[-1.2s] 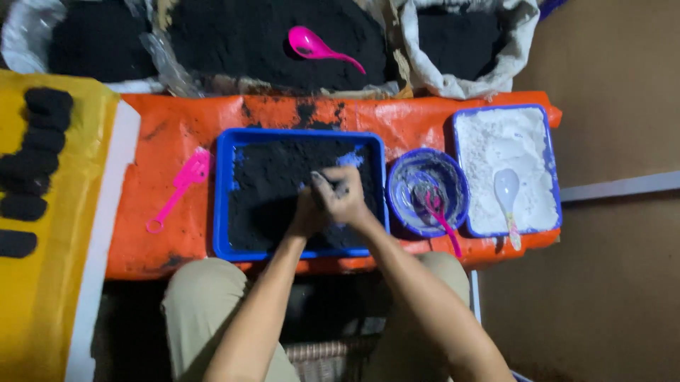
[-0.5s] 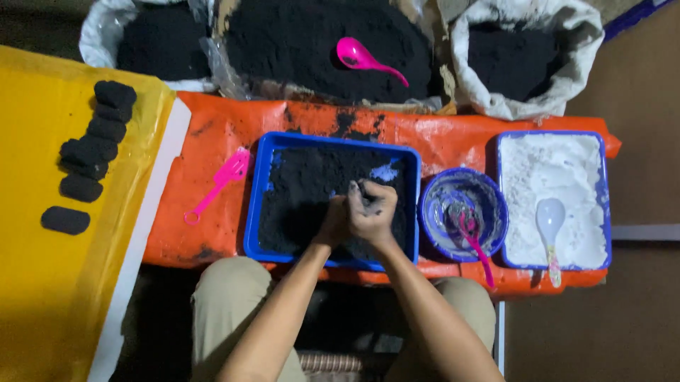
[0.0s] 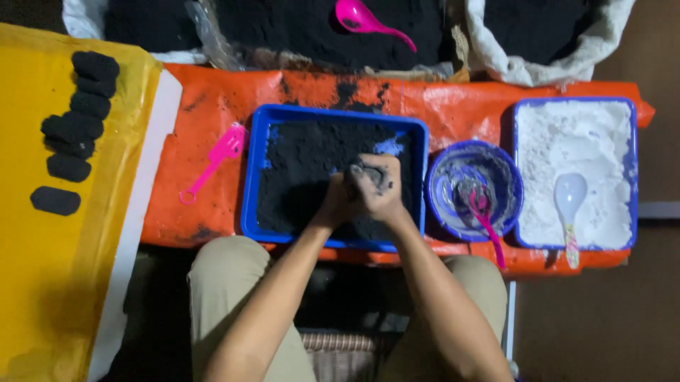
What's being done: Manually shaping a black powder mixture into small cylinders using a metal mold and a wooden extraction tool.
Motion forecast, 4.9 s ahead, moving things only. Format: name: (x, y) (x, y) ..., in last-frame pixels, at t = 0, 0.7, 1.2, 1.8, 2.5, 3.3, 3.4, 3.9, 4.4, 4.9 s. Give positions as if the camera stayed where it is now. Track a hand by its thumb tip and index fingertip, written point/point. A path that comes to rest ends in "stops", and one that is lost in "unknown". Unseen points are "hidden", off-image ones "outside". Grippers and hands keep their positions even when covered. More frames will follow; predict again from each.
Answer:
small cylindrical metal mold: (363, 178) (359, 174) (361, 180) (352, 171) (359, 174) hidden hidden hidden hidden hidden
left hand: (370, 185)/(359, 194) (370, 188)/(361, 196) (369, 186)/(367, 193) (368, 183)/(364, 189) (374, 194)/(362, 194) (368, 170)/(363, 174) (364, 173)/(359, 178) (351, 199)/(347, 202) (351, 203)/(346, 205) (343, 206)/(337, 207)
right hand: (352, 165)/(360, 189) (353, 179)/(350, 193) (347, 171)/(348, 183) (356, 165)/(352, 164) (348, 166)/(358, 188) (346, 191)/(351, 179) (349, 182)/(356, 178) (361, 171)/(364, 170) (354, 189)/(361, 193) (355, 160)/(364, 180)

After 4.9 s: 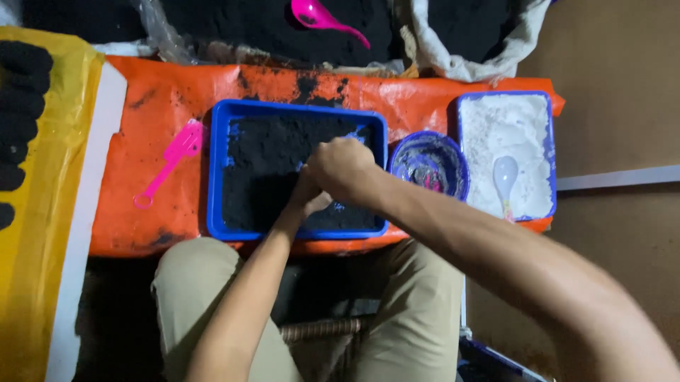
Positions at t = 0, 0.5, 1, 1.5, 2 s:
left hand: (308, 202)/(303, 204) (300, 194)/(295, 195) (296, 191)/(290, 191) (320, 168)/(312, 167) (348, 168)/(338, 166)
right hand: (321, 156)/(332, 175) (320, 175)/(325, 169) (325, 172)/(331, 173) (303, 191)/(323, 180) (329, 149)/(329, 155)

